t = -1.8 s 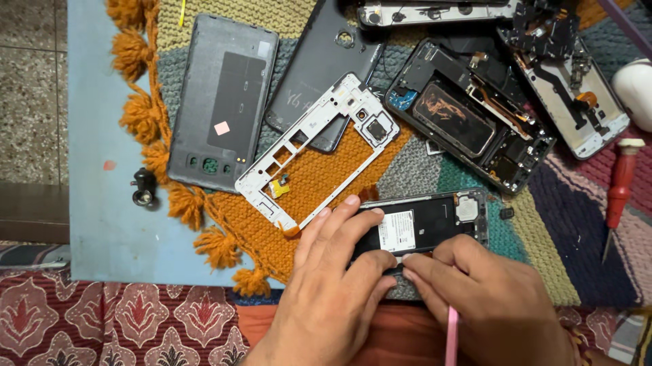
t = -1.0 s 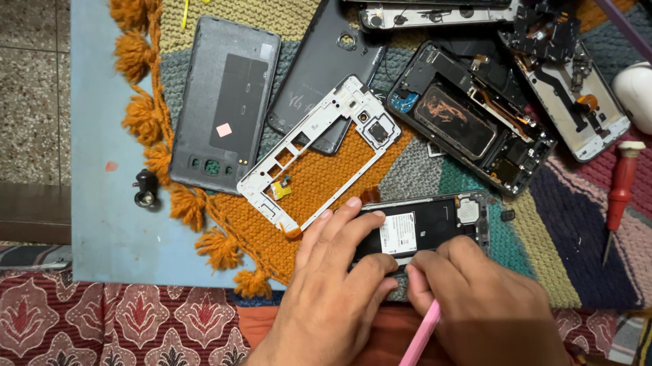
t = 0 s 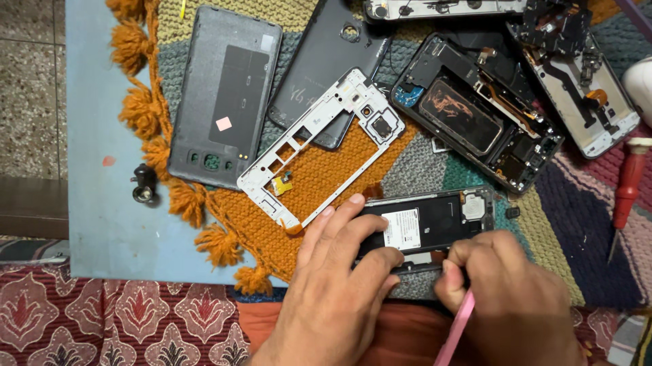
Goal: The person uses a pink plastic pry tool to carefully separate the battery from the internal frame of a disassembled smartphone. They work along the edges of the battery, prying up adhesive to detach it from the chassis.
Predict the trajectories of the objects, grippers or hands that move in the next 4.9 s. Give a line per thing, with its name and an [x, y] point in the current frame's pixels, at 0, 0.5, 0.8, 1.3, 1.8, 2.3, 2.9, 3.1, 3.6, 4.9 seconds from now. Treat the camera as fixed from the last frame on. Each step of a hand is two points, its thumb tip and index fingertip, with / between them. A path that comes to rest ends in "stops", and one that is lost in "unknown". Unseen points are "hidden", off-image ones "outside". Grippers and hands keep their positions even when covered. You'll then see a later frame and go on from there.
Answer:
pink pry tool with metal blade: [456, 325] [490, 316] [536, 315] [592, 310] [534, 325] [583, 323] [511, 324] [505, 326] [488, 330] [497, 322]
brown adhesive tape strip: [438, 256] [460, 249] [488, 247] [534, 230] [501, 236] [504, 242] stops
left hand: [395, 282]/[396, 256] [394, 279]/[402, 251] [389, 278]/[397, 251] [389, 275]/[394, 249] [387, 278]/[391, 248] stops
right hand: [450, 260]/[463, 256] [472, 256]/[491, 251] [505, 256]/[528, 250] [545, 247]/[558, 257] [507, 272]/[504, 241] [530, 309]/[547, 300] [477, 313]/[483, 300] [473, 315]/[477, 307] [463, 309]/[463, 295] [475, 317]/[475, 293]

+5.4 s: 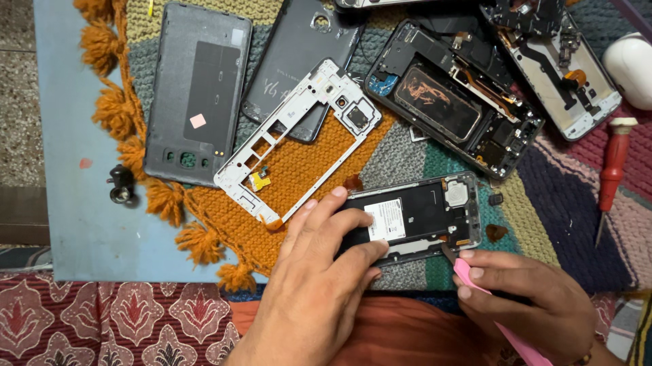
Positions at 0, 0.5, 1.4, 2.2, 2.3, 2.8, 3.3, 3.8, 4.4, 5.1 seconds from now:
pink pry tool with metal blade: [491, 311] [477, 311] [482, 313] [477, 311] [472, 309] [460, 306] [459, 308] [471, 310] [463, 310] [458, 311]
right hand: [461, 301]/[463, 292] [453, 297]/[447, 288] [453, 300]/[457, 291] [445, 293]/[453, 289] [442, 287]/[444, 288] [433, 282]/[432, 284] [431, 279]/[429, 284] [441, 282]/[448, 291] [433, 280]/[437, 280] [423, 273]/[434, 279]

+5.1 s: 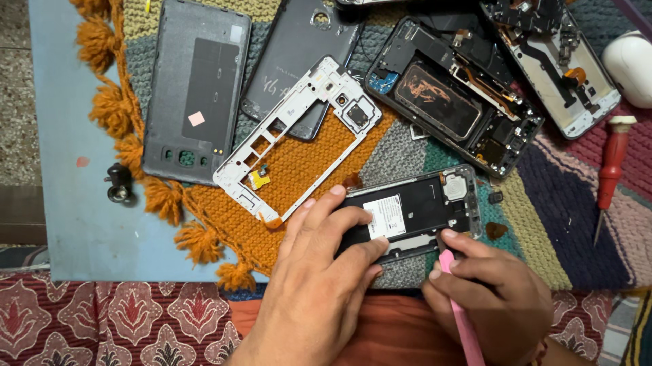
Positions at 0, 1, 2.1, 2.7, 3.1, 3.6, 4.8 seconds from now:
pink pry tool with metal blade: [458, 309] [492, 308] [451, 282] [489, 271] [548, 270] [558, 244] [636, 282]
phone chassis with white label: [402, 215] [403, 215] [400, 212] [397, 212] [395, 209] [394, 208] [384, 210]
left hand: [377, 271]/[383, 246] [378, 271]/[384, 247] [378, 270]/[383, 243] [377, 267]/[380, 243] [371, 263]/[375, 239] [345, 252]/[349, 229] [282, 284]/[300, 286]
right hand: [422, 272]/[435, 277] [460, 260]/[466, 256] [442, 238]/[461, 227] [465, 237]/[481, 229] [519, 233]/[532, 226] [532, 230]/[530, 209] outside/[638, 262]

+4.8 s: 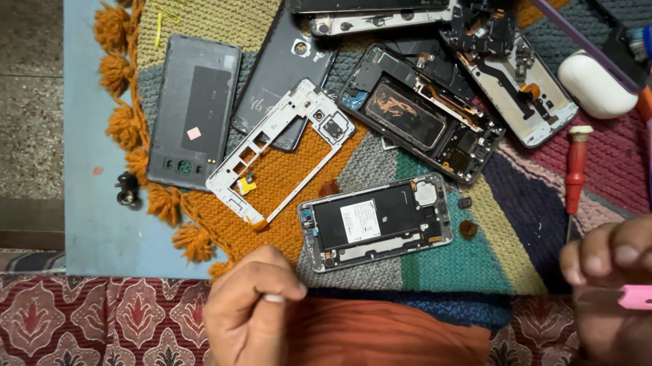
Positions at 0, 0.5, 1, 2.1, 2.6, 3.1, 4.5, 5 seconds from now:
pink pry tool with metal blade: [636, 297] [586, 259] [521, 262] [555, 276] [487, 294] [494, 293] [509, 318] [494, 321]
phone chassis with white label: [375, 222] [375, 220] [376, 218] [376, 252] [397, 228] [373, 230] [386, 221] [387, 221]
left hand: [279, 290]/[295, 292] [325, 296]/[346, 277] [384, 278]/[363, 205] [335, 283]/[395, 223] [343, 228]/[372, 179] [371, 294]/[345, 229] [389, 311]/[353, 212] [389, 310]/[354, 213]
right hand: outside/[637, 277] [551, 245]/[568, 232] [462, 248]/[487, 224] [507, 248]/[518, 241] [445, 287]/[456, 277] [520, 311]/[460, 265] [436, 300]/[447, 291] [437, 301]/[443, 293]

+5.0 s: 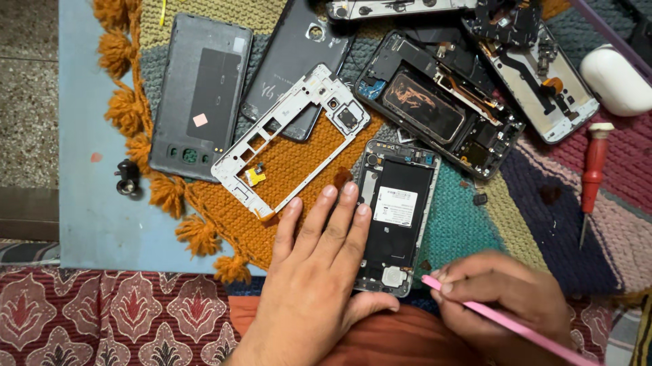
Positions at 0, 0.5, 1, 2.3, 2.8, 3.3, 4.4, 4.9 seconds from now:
pink pry tool with metal blade: [497, 317] [453, 330] [439, 324] [456, 331] [436, 329] [448, 335] [497, 326] [436, 335]
right hand: [440, 298]/[447, 289] [425, 321]/[433, 311] [434, 331]/[433, 321] [431, 321]/[437, 315] [436, 339]/[425, 321] [436, 327]/[439, 325] [451, 313]/[457, 299] [433, 341]/[430, 325]

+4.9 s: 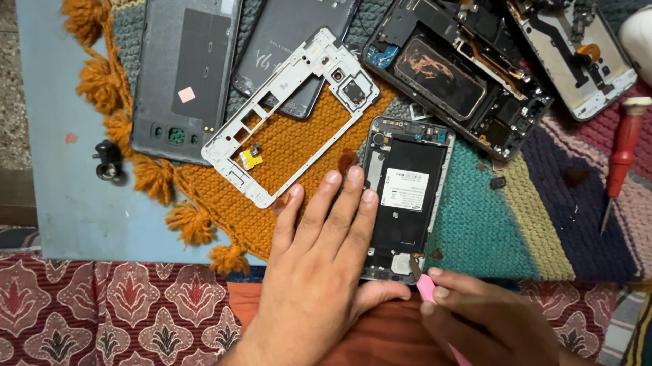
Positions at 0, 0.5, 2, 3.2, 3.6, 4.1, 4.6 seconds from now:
pink pry tool with metal blade: [438, 315] [435, 315] [444, 321] [465, 326] [456, 322] [463, 323] [474, 325]
right hand: [434, 321]/[432, 306] [425, 318]/[420, 304] [422, 304]/[428, 305] [445, 313]/[449, 304] [430, 310]/[443, 309] [443, 321]/[445, 305] [470, 338]/[458, 310]

